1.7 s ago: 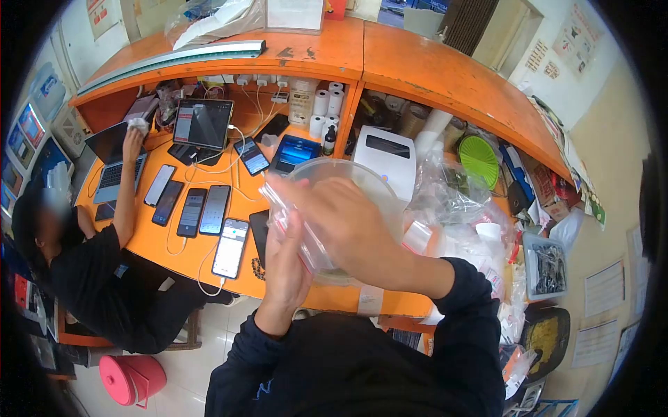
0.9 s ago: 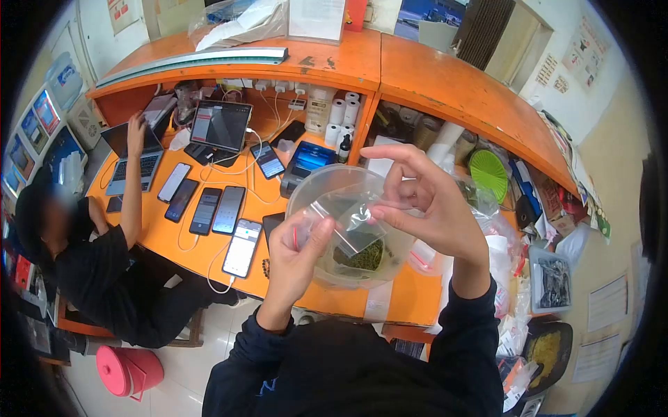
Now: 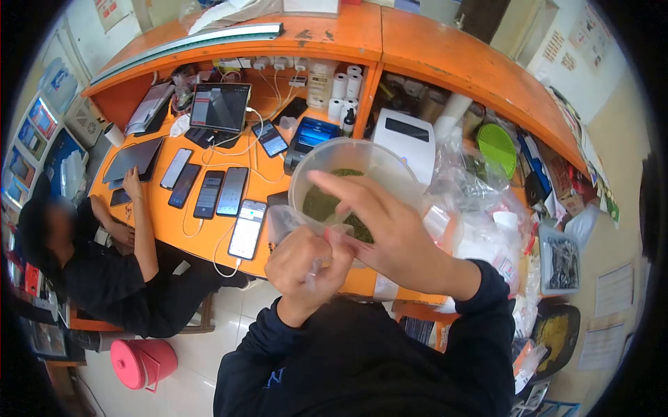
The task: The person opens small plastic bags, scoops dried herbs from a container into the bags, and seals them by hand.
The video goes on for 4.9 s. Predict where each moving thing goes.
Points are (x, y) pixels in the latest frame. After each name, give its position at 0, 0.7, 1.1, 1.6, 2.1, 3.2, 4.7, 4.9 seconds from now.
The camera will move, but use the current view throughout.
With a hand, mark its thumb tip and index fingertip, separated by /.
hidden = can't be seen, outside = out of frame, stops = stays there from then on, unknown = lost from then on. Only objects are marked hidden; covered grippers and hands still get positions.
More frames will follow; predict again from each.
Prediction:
bunch of small clear zip bags: (312, 273) (287, 212) (250, 210) (238, 222) (257, 224) (333, 179) (329, 203) (344, 217)
small clear zip bag: (292, 224) (307, 196) (272, 216) (264, 229) (275, 220) (356, 172) (379, 182) (399, 191)
black long-handled spoon: hidden (402, 190) (384, 202) (441, 195) (394, 250) (421, 175) (398, 227) (398, 227)
left hand: (334, 229)/(327, 252) (323, 202)/(275, 174) (247, 213)/(244, 186) (239, 225)/(235, 196) (286, 227)/(247, 199) (374, 187)/(354, 148) (358, 187)/(356, 178) (375, 192)/(374, 188)
right hand: (347, 216)/(336, 179) (398, 138)/(393, 133) (380, 206)/(391, 207) (461, 191)/(454, 176) (397, 239)/(399, 239) (435, 165)/(433, 159) (388, 179)/(386, 165) (391, 191)/(395, 163)

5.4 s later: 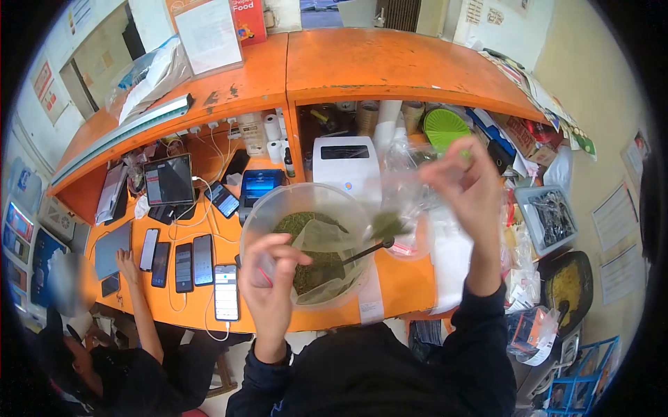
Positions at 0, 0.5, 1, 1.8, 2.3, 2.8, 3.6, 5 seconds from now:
bunch of small clear zip bags: (263, 273) (250, 251) (241, 281) (262, 326) (269, 324) (237, 326) (225, 305) (250, 260)
small clear zip bag: hidden (293, 275) (269, 239) (257, 293) (272, 274) (250, 295) (239, 296) (274, 248)
black long-handled spoon: (357, 256) (357, 256) (357, 256) (357, 256) (357, 256) (357, 256) (362, 263) (364, 228)
left hand: (283, 254)/(288, 243) (258, 238)/(259, 227) (254, 258)/(255, 248) (292, 305)/(288, 308) (282, 292)/(274, 299) (292, 308)/(217, 271) (250, 308)/(218, 282) (302, 264)/(252, 212)
right hand: (425, 177)/(443, 156) (366, 211)/(361, 193) (285, 245)/(288, 240) (297, 318)/(293, 303) (295, 256)/(264, 230) (307, 219)/(304, 199) (342, 263)/(338, 257) (379, 231)/(379, 221)

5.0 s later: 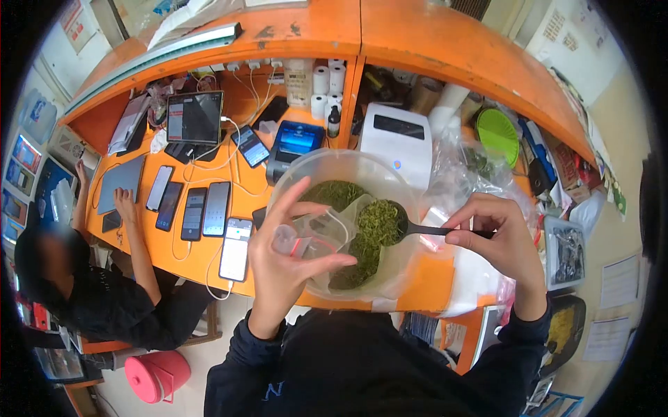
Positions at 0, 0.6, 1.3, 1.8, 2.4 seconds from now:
bunch of small clear zip bags: (289, 242) (300, 220) (289, 254) (318, 294) (363, 289)
small clear zip bag: (324, 234) (324, 213) (334, 239) (384, 263) (426, 275)
black long-handled spoon: (428, 229) (403, 224) (384, 279) hidden hidden
left hand: (353, 258)/(304, 181) (359, 238)/(325, 173) (351, 260)/(323, 215) (354, 266)/(357, 258) (401, 268)/(399, 259)
right hand: (449, 240)/(450, 229) (443, 245)/(431, 229) (372, 253)/(370, 239) (375, 271)/(385, 242) (449, 272)/(458, 247)

